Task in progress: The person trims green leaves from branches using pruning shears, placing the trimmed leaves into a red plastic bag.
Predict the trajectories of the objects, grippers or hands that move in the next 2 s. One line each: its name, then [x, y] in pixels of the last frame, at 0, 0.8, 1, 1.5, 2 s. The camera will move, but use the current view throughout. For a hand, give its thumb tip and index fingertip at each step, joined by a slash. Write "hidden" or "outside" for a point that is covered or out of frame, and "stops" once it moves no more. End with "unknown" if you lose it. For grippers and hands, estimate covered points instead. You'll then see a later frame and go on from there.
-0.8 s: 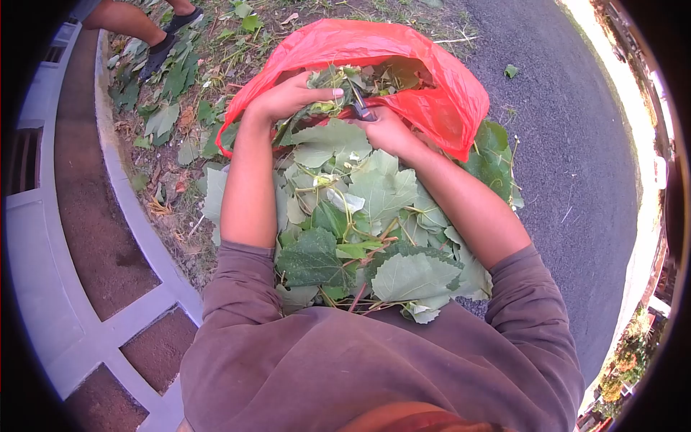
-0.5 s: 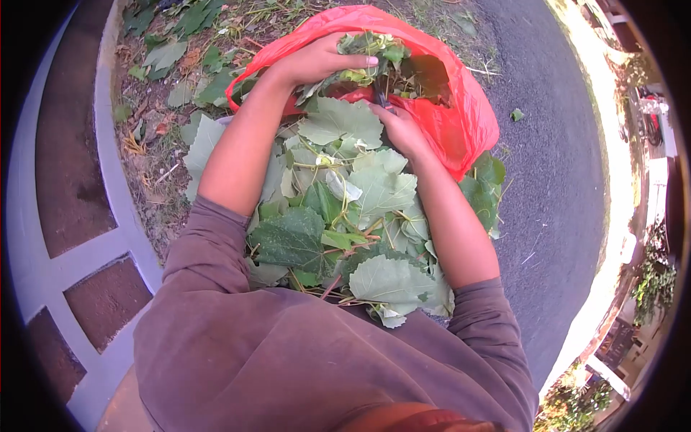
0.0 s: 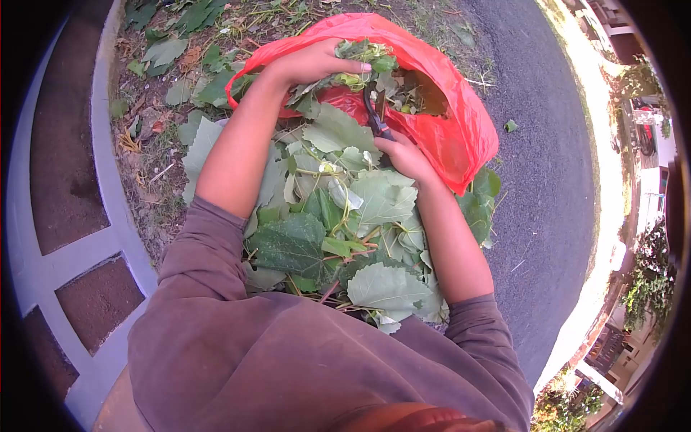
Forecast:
black pruning shears: [378, 125] [376, 115] [382, 112] stops
bunch of green leafy stems: [360, 63] [360, 68] [361, 80] [360, 83] [357, 83]
left hand: [369, 70]/[376, 56] [372, 74]/[370, 57] [375, 92]/[379, 73] [372, 94]/[367, 76] [371, 93]/[359, 96]
right hand: [369, 140]/[364, 136] [373, 129]/[366, 126] [375, 124]/[366, 123] [365, 126]/[367, 128] [365, 123]/[369, 130]

